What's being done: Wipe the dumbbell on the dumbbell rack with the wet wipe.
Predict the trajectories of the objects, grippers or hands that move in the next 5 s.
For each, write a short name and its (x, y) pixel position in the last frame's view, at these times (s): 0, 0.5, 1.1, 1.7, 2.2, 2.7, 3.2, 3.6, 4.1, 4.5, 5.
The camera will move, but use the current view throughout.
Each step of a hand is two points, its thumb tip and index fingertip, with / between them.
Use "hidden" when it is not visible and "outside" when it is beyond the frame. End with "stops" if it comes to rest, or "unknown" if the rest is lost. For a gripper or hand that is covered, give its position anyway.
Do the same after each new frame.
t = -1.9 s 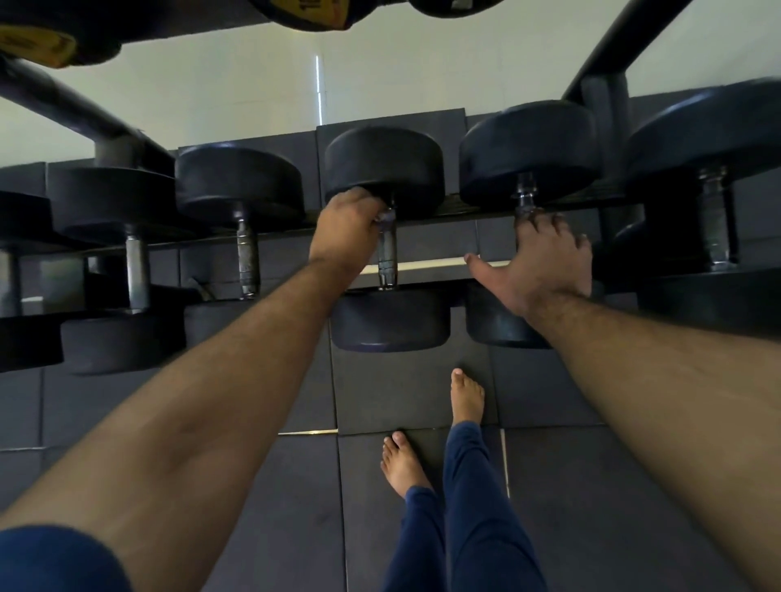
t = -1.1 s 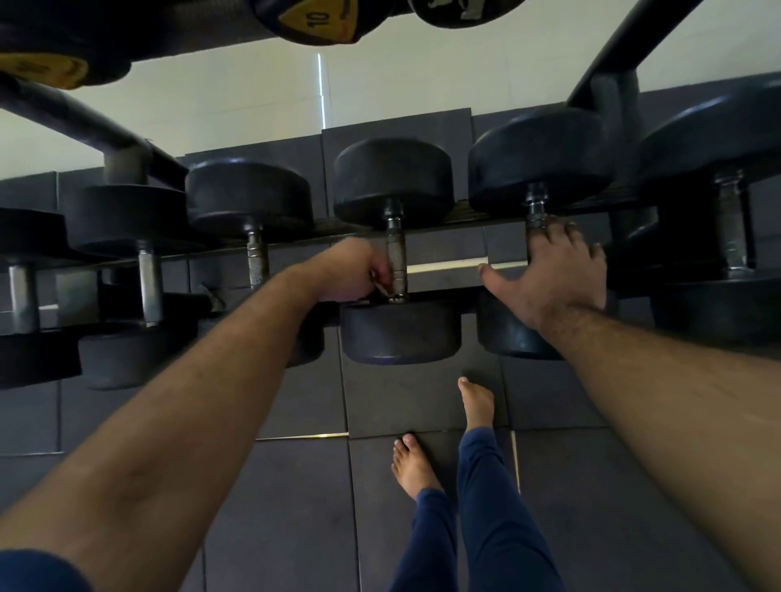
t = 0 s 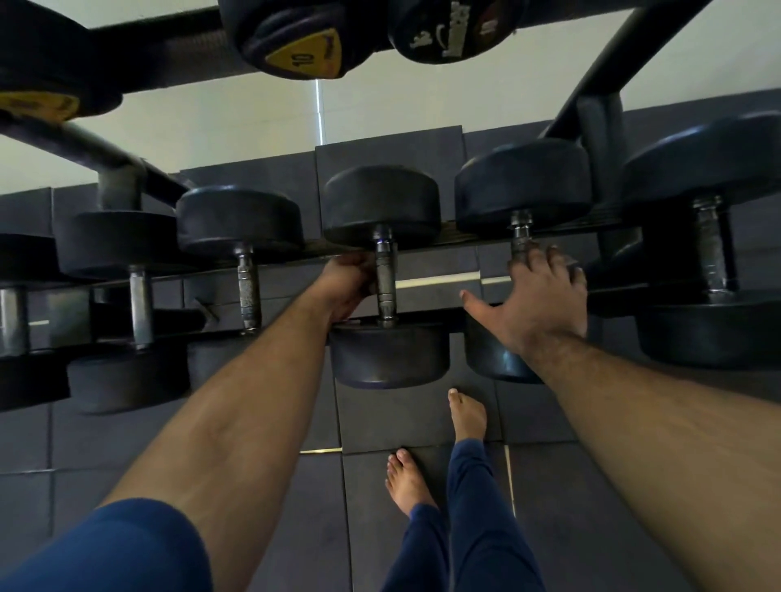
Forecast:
crumpled white wet wipe: (365, 276) (362, 255) (435, 252) (529, 249) (544, 235) (540, 235) (536, 235) (533, 235) (526, 239) (509, 255) (534, 274)
left hand: (377, 274)/(390, 261) (362, 258)/(366, 251) (390, 301)/(399, 302) (525, 251)/(526, 241) (537, 252)/(540, 242) (546, 265)/(536, 266) (532, 305)/(539, 306) (529, 259)/(534, 246) (519, 266)/(528, 261) (507, 266)/(524, 248) (503, 291)/(531, 281)
right hand: (458, 290)/(516, 263) (458, 290)/(518, 263) (459, 292)/(519, 260) (629, 271)/(663, 234) (670, 289)/(708, 245) (665, 290)/(709, 245) (659, 294)/(708, 249) (663, 291)/(708, 251) stops

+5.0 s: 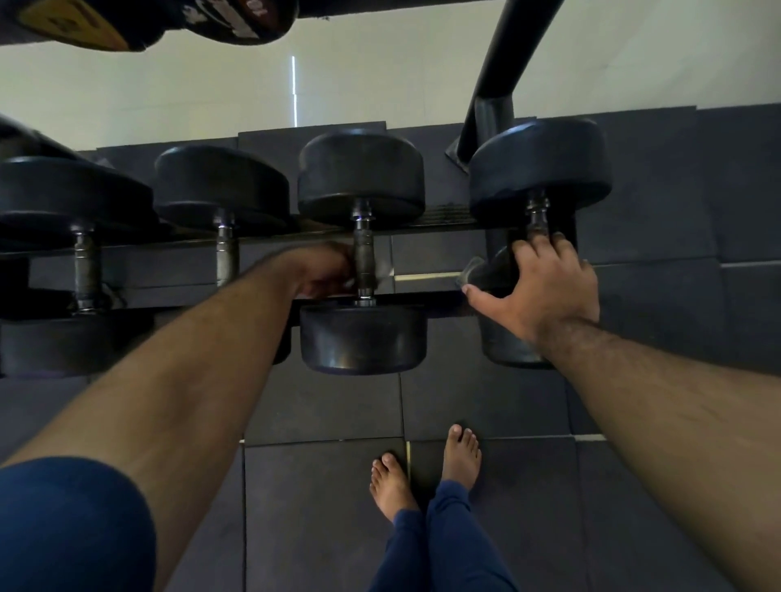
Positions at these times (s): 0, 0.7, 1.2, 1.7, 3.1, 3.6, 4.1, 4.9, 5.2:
crumpled white wet wipe: (378, 267) (346, 276) hidden hidden (573, 219) (579, 231) (540, 236) (547, 241) (577, 223)
left hand: (347, 283)/(374, 274) (330, 291)/(354, 291) (343, 276)/(362, 281) (334, 287)/(356, 295) (555, 237)/(560, 229) (562, 251)/(565, 247) (530, 234)/(524, 234) (537, 248)/(532, 246) (551, 231)/(560, 224)
right hand: (460, 284)/(519, 253) (461, 285)/(521, 252) (459, 286)/(518, 262) (458, 286)/(519, 259) (613, 318)/(630, 173) stops

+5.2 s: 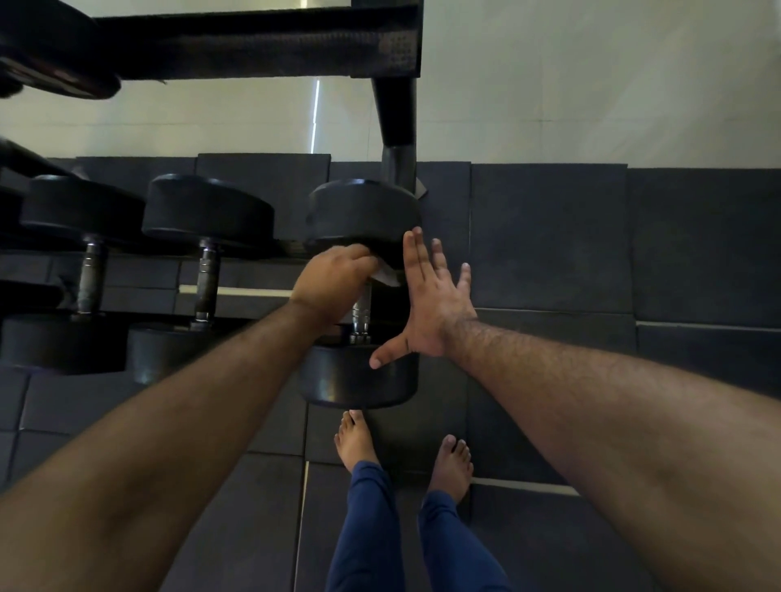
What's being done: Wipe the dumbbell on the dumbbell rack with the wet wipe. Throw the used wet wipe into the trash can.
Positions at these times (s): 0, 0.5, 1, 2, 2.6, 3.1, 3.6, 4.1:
crumpled white wet wipe: (384, 273) (336, 289) (358, 270) (370, 316) (276, 271) hidden hidden hidden
left hand: (357, 278)/(369, 272) (332, 298)/(338, 285) (357, 278)/(369, 269) (366, 314)/(377, 318) (273, 303)/(284, 282) unknown
right hand: (367, 366)/(412, 234) (366, 366)/(411, 236) (365, 366)/(411, 235) (365, 363)/(413, 234) (285, 300)/(303, 244) unknown

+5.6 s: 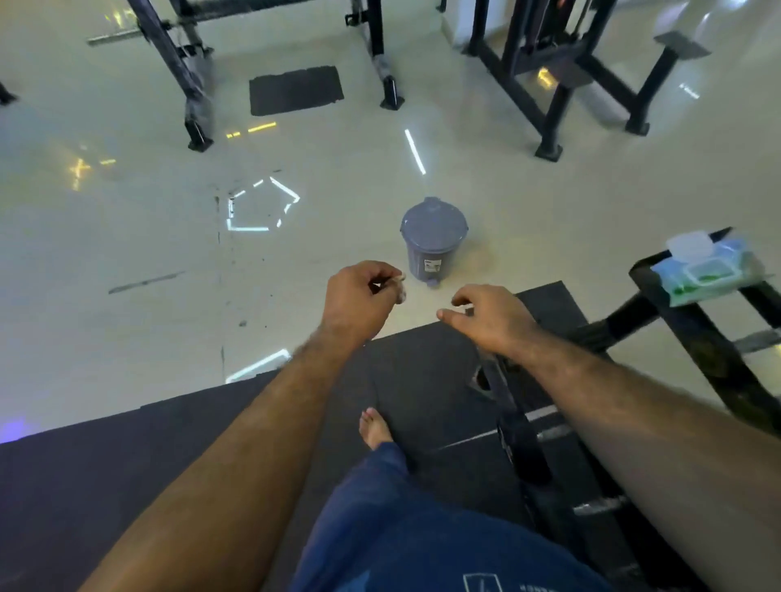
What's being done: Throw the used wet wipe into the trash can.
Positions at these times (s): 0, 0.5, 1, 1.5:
crumpled white wet wipe: (397, 289) (378, 162) (402, 106) (414, 138)
left hand: (392, 287)/(400, 281) (375, 161)/(380, 162) (401, 106)/(405, 107) (410, 135)/(415, 137)
right hand: (437, 311)/(452, 302) (417, 190)/(432, 189) (456, 147)/(463, 148) (442, 162)/(450, 163)

